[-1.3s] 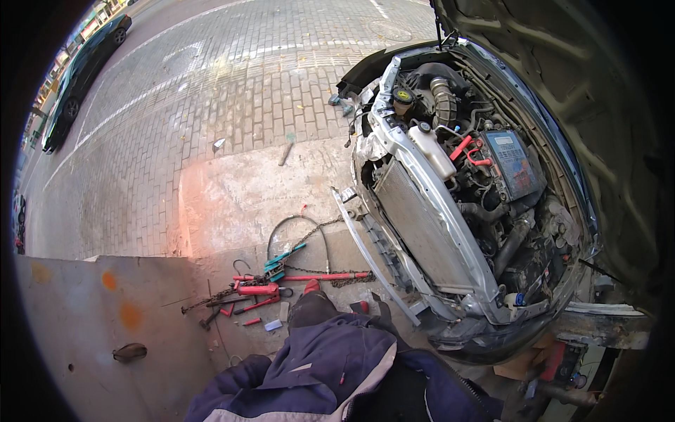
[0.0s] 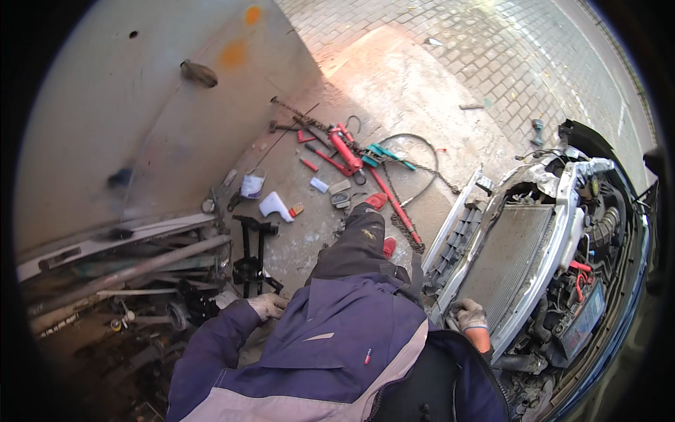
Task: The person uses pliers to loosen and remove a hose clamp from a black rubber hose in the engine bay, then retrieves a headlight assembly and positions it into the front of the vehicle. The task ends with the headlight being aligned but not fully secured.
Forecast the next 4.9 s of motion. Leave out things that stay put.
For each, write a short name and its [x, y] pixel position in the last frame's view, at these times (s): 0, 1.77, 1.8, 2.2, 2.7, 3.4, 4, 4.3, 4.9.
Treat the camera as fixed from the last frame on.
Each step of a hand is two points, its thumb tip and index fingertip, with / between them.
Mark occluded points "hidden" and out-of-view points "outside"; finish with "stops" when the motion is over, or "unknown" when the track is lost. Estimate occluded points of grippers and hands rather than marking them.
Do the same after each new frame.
plastic-wrapped headlight assembly with black housing: [198, 303] [198, 303] [198, 303] [198, 303] [198, 303] [201, 305] [216, 301] [218, 299] [215, 294]
left hand: [286, 316]/[293, 309] [294, 356]/[300, 361] [300, 359]/[307, 364] [293, 363]/[297, 365] [266, 356]/[270, 359] [204, 322]/[199, 320] [214, 317]/[211, 315] [221, 320]/[220, 317] [208, 316]/[208, 319]
right hand: [460, 311]/[453, 306] [326, 226]/[332, 226] [323, 223]/[328, 223] [307, 220]/[311, 220] [340, 235]/[342, 233] [296, 331]/[300, 332] [311, 338]/[316, 340] [314, 338]/[320, 337] [276, 319]/[283, 314]

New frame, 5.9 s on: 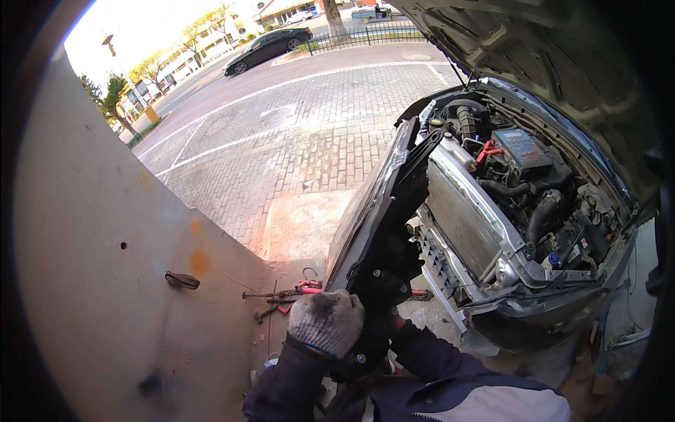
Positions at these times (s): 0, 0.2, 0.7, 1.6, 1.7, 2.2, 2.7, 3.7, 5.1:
plastic-wrapped headlight assembly with black housing: [378, 234] [415, 192] [427, 119] [404, 84] [401, 91] [382, 111] [396, 130] [405, 134] [409, 133]
left hand: [352, 305]/[342, 308] [414, 265]/[386, 266] [433, 204]/[445, 171] [380, 89]/[392, 97] [384, 94]/[395, 105] [373, 117]/[384, 128] [382, 126]/[390, 139] [390, 132]/[395, 144] [394, 129]/[396, 142]
right hand: [365, 309]/[357, 297] [392, 272]/[384, 261] [450, 182]/[446, 175] [437, 107]/[435, 104] [431, 123]/[429, 120] [404, 164]/[405, 162] [405, 172]/[404, 173] [414, 176]/[407, 176] [417, 182]/[411, 181]

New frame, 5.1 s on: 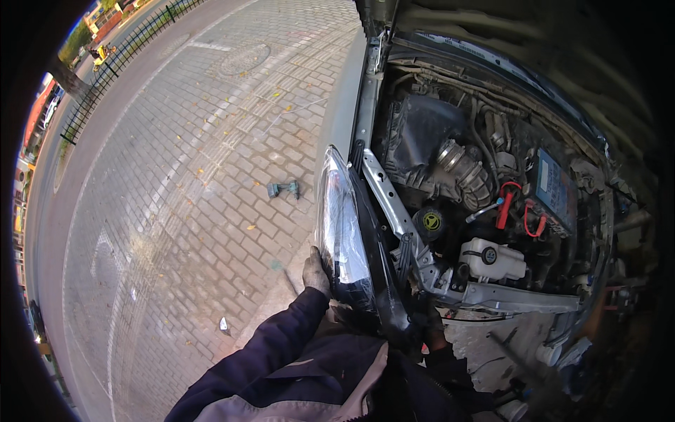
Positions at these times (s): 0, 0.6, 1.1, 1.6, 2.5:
plastic-wrapped headlight assembly with black housing: [361, 248] [356, 255] [352, 263] [348, 262] [345, 260]
left hand: [310, 246]/[324, 253] [304, 243]/[315, 246] [298, 236]/[310, 237] unknown
right hand: [427, 298]/[416, 300] [420, 308]/[412, 303] [409, 305]/[407, 295] [394, 311]/[400, 297] [405, 305]/[398, 300]

